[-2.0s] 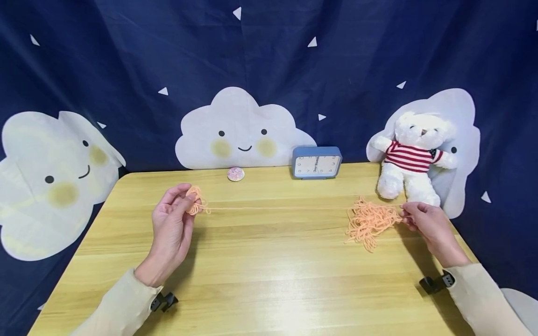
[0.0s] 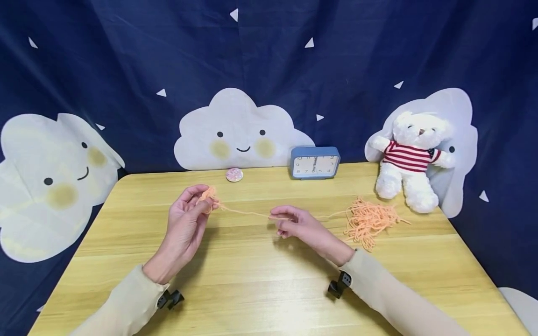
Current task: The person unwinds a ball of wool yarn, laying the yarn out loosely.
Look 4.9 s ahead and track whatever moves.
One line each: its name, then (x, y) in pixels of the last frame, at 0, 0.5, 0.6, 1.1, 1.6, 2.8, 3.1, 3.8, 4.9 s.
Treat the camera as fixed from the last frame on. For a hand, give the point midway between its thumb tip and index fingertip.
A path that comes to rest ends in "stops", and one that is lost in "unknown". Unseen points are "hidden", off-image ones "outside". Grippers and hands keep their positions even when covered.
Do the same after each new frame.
peach wool yarn: (209, 198) (202, 203) (201, 204) (203, 204) (206, 201) (190, 205) (198, 208) (201, 198) (198, 203)
left hand: (207, 195) (201, 196) (200, 197) (199, 196) (196, 194) (184, 191) (195, 190) (205, 193) (200, 194)
right hand: (273, 222) (289, 224) (296, 222) (331, 212) (368, 203) (395, 209) (380, 201) (285, 212) (315, 207)

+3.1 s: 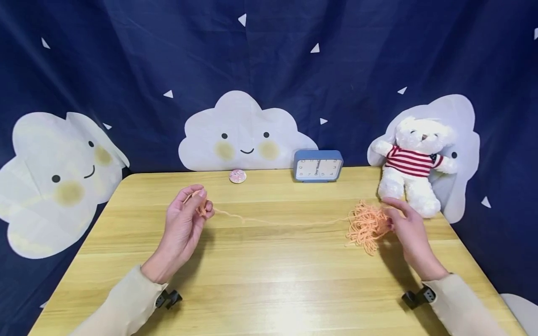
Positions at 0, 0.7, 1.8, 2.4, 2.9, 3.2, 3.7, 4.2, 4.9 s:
peach wool yarn: (203, 207) (206, 198) (202, 203) (206, 202) (210, 211) (212, 214) (209, 212) (201, 211) (195, 209)
left hand: (201, 190) (210, 193) (205, 194) (209, 197) (215, 200) (216, 203) (209, 199) (201, 199) (193, 199)
right hand: (382, 205) (287, 213) (318, 209) (334, 202) (343, 196) (350, 193) (365, 188) (391, 194) (409, 205)

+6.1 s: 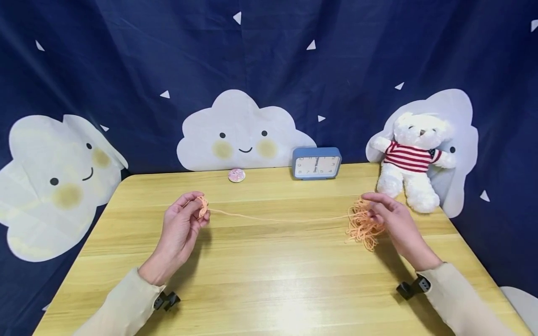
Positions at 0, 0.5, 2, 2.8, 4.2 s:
right hand: (364, 201) (318, 212) (283, 228) (328, 212) (402, 201)

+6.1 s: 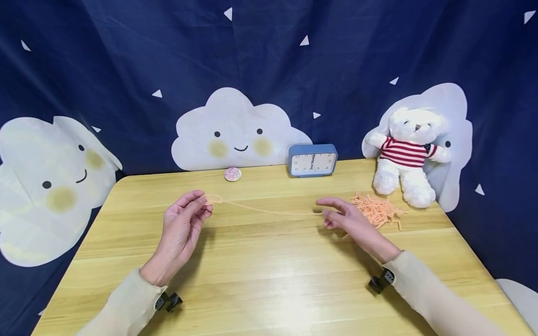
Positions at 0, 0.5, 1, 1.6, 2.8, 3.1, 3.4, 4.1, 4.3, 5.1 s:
peach wool yarn: (209, 200) (208, 200) (202, 203) (200, 202) (255, 226) (291, 244) (296, 262) (297, 262) (298, 262) (282, 245)
left hand: (202, 196) (199, 195) (196, 196) (193, 196) (208, 207) (208, 206) (220, 207) (287, 253) (297, 262) (284, 249)
right hand: (320, 210) (303, 220) (326, 218) (335, 221) (340, 212) (341, 211) (343, 211) (345, 214) (345, 213) (358, 211)

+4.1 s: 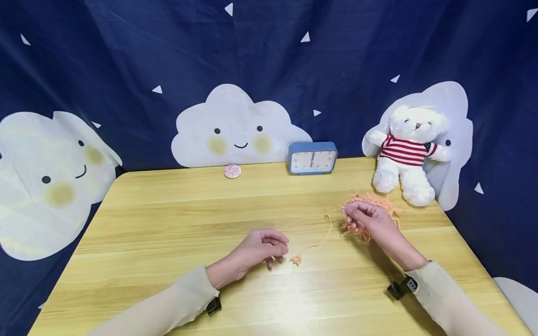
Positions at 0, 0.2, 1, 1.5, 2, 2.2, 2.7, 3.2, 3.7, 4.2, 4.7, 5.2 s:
peach wool yarn: (296, 259) (297, 259) (281, 242) (243, 218) (239, 207) (236, 203) (235, 203) (232, 206) (226, 201) (227, 200) (363, 218) (367, 217)
left hand: (286, 250) (295, 260) (283, 246) (246, 219) (236, 208) (234, 204) (230, 204) (225, 208) (218, 204) (215, 199) (223, 199) (235, 206)
right hand: (344, 212) (344, 211) (357, 209) (375, 204) (380, 204) (380, 205) (385, 204) (402, 194) (390, 201) (382, 210) (385, 208) (392, 206)

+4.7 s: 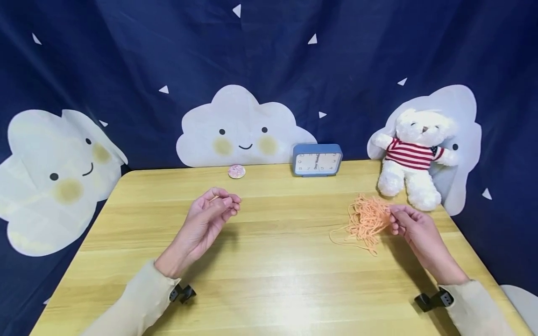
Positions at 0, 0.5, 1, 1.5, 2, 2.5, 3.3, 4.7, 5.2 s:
peach wool yarn: (367, 221) (371, 220) (371, 220) (371, 219) (371, 219) (373, 219) (372, 218) (376, 216) (377, 216)
left hand: (227, 200) (240, 207) (258, 218) (339, 246) (367, 255) (354, 258) (333, 236) (305, 222) (292, 221)
right hand: (390, 211) (397, 209) (379, 234) (382, 226) (385, 224) (385, 226) (363, 227) (322, 223) (328, 217)

